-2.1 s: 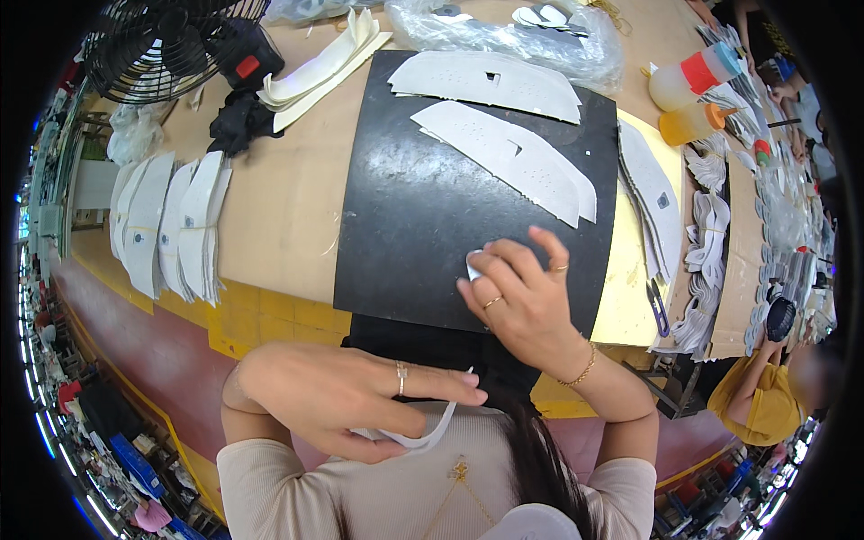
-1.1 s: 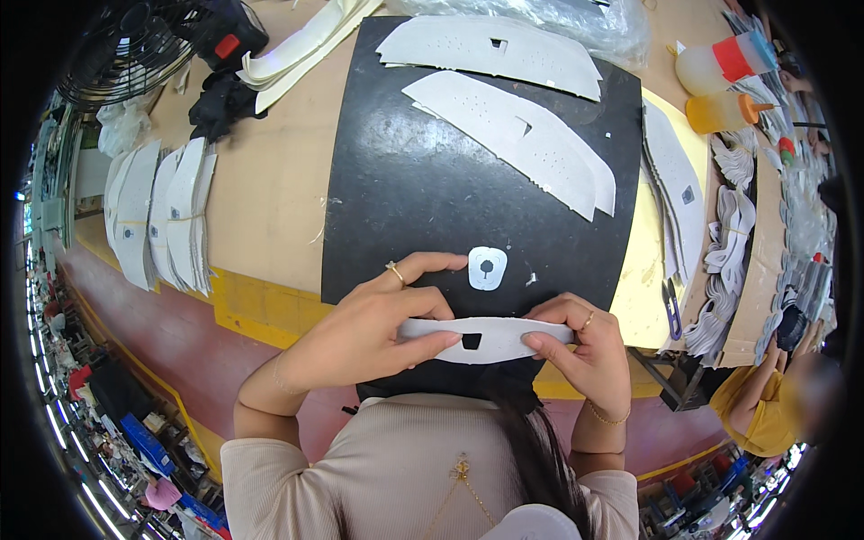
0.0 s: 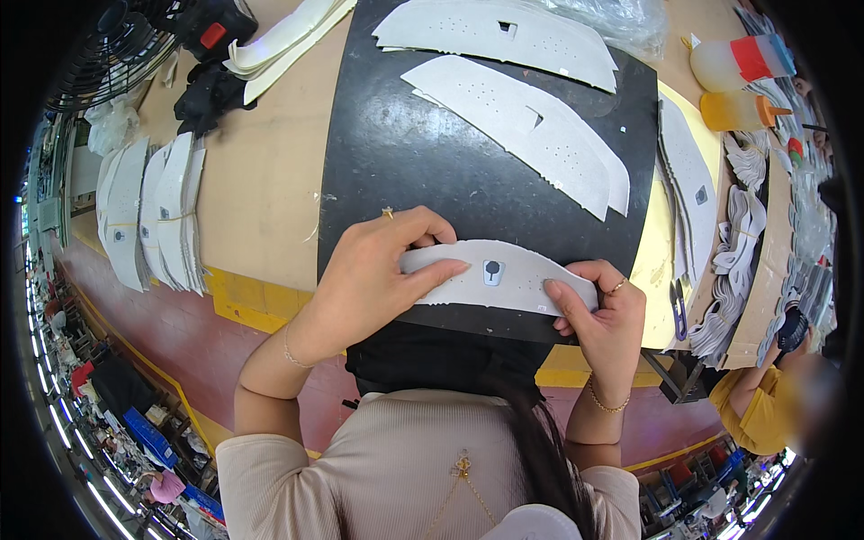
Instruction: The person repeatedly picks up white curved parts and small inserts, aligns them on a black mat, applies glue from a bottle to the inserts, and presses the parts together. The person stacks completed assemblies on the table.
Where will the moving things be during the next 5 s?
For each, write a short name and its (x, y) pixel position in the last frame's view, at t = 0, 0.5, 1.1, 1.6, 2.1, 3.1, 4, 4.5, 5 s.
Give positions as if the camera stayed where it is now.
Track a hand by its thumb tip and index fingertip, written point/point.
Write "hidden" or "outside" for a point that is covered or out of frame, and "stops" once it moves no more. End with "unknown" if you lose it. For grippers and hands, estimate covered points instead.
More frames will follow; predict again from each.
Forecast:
white curved part with cutout: (497, 275) (497, 275) (497, 273) (494, 271) (496, 265) (496, 265) (689, 264) (651, 286) (629, 273)
small white insert with dark emblem: (493, 273) (493, 273) (493, 273) (493, 273) (492, 272) (535, 297) (494, 274) (484, 353) (485, 356)
left hand: (457, 268)/(443, 243) (457, 265)/(442, 242) (457, 265)/(444, 241) (445, 271)/(456, 241) (444, 318)/(479, 278) (461, 117)/(468, 90) (493, 273)/(499, 245) (450, 348)/(465, 387) (448, 357)/(474, 397)
right hand: (549, 282)/(557, 278) (549, 282)/(556, 278) (548, 281)/(556, 277) (553, 283)/(552, 251) (524, 322)/(509, 272) (537, 292)/(550, 268) (703, 304)/(712, 298) (666, 325)/(678, 318) (655, 303)/(664, 289)

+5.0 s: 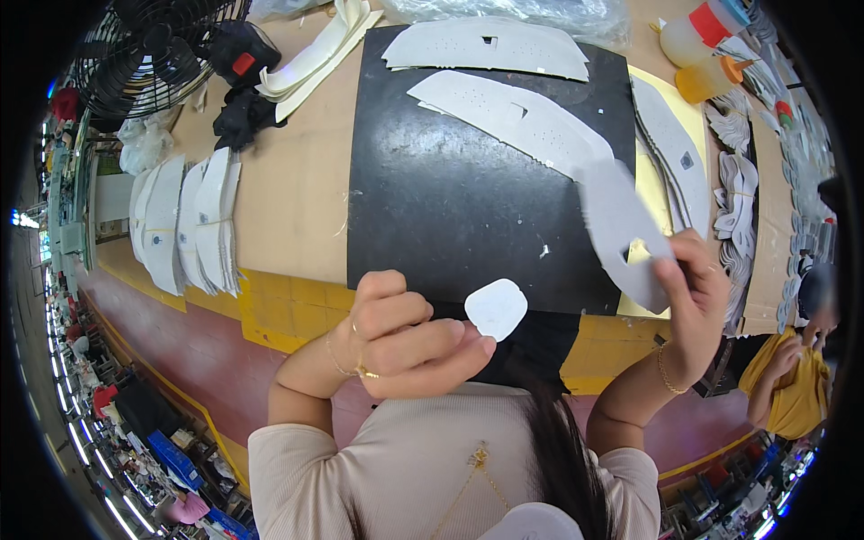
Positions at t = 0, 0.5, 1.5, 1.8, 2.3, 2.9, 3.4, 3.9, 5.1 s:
white curved part with cutout: (625, 236) (589, 215) (589, 215) (589, 215) (589, 215) (590, 220) (638, 238) (606, 200) (535, 175)
small white insert with dark emblem: (495, 309) (504, 335) (504, 329) (510, 335) (501, 288) (499, 283) (503, 270) (500, 269) (514, 233)
glue bottle with red label and blue cap: (702, 30) (702, 30) (702, 30) (702, 30) (702, 30) (702, 30) (702, 30) (702, 30) (747, 49)
left hand: (465, 321)/(489, 350) (478, 336)/(505, 368) (469, 337)/(496, 368) (477, 342)/(493, 344) (505, 280)/(512, 265) (477, 310)/(485, 255) (489, 293)/(493, 259) (492, 292)/(496, 255) (503, 232)/(509, 218)
right hand: (654, 259)/(660, 245) (522, 358)/(527, 339) (582, 300)/(561, 301) (592, 295)/(569, 289) (646, 197)/(636, 186) (628, 241)/(642, 222) (663, 273)/(672, 265) (638, 238)/(652, 207) (660, 74)/(665, 9)

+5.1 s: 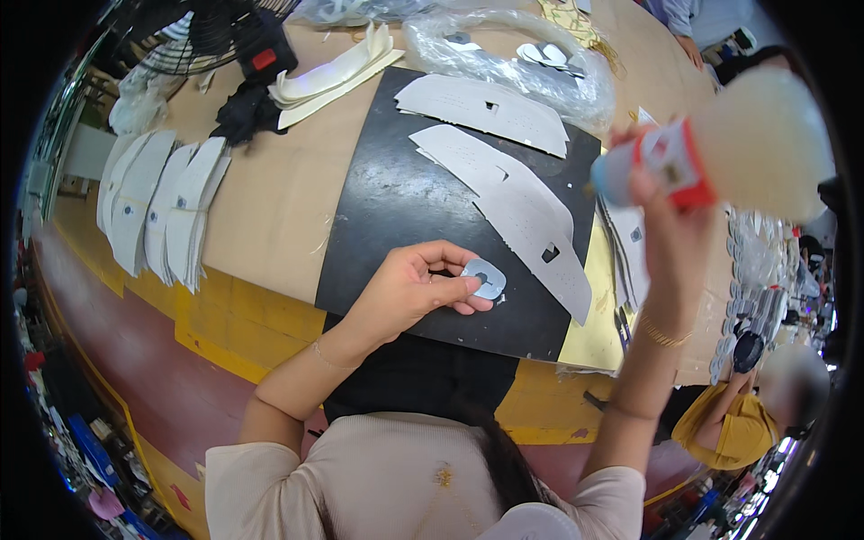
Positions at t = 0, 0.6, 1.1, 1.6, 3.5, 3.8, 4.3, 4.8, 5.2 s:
small white insert with dark emblem: (483, 279) (495, 290) (498, 297) (501, 298) (505, 312) (479, 302) (468, 299) stops
glue bottle with red label and blue cap: (715, 155) (662, 301) (662, 279) (676, 281) (672, 280) (652, 71) (644, 120) (639, 122) (666, 115)
left hand: (474, 277)/(479, 266) (496, 286)/(495, 285) (496, 293)/(498, 292) (500, 292)/(503, 293) (502, 311)/(507, 307) (480, 300)/(475, 287) (457, 315)/(467, 278) (456, 317)/(464, 268) (518, 232)/(532, 191)
right hand: (639, 170)/(657, 116) (630, 406)/(645, 236) (656, 342)/(650, 221) (676, 344)/(653, 219) (641, 317)/(660, 217) (666, 118)/(684, 80) (665, 97)/(659, 93) (650, 102)/(650, 104) (607, 234)/(614, 227)

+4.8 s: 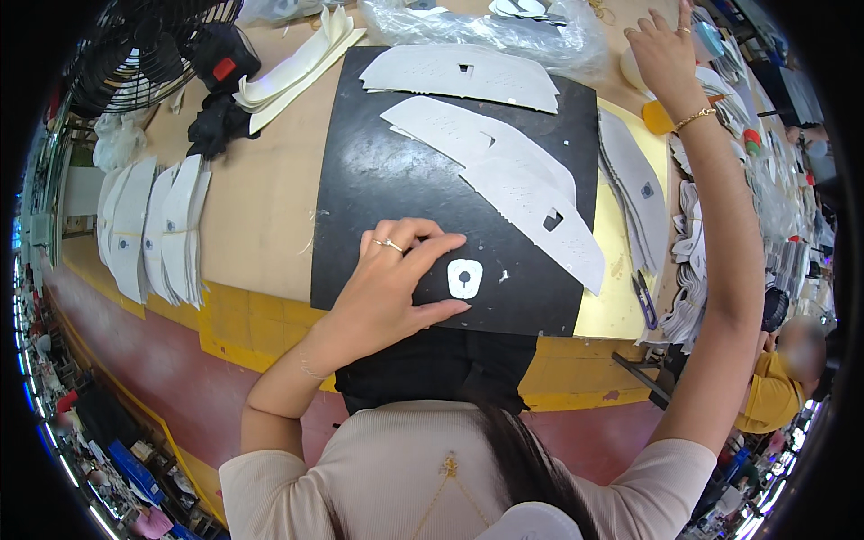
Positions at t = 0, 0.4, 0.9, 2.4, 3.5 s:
white curved part with cutout: (539, 213) (536, 210) (538, 258) (467, 288) (467, 286)
glue bottle with red label and blue cap: (632, 66) (660, 55) stops
left hand: (456, 299)/(456, 247) (512, 200)/(520, 153) (492, 248)/(495, 224) (435, 292)/(420, 264) (432, 286)/(421, 259)
right hand: (641, 44)/(641, 46) (610, 192)/(616, 183) (586, 282)/(593, 270) (505, 292)/(516, 279) (505, 292)/(516, 271)

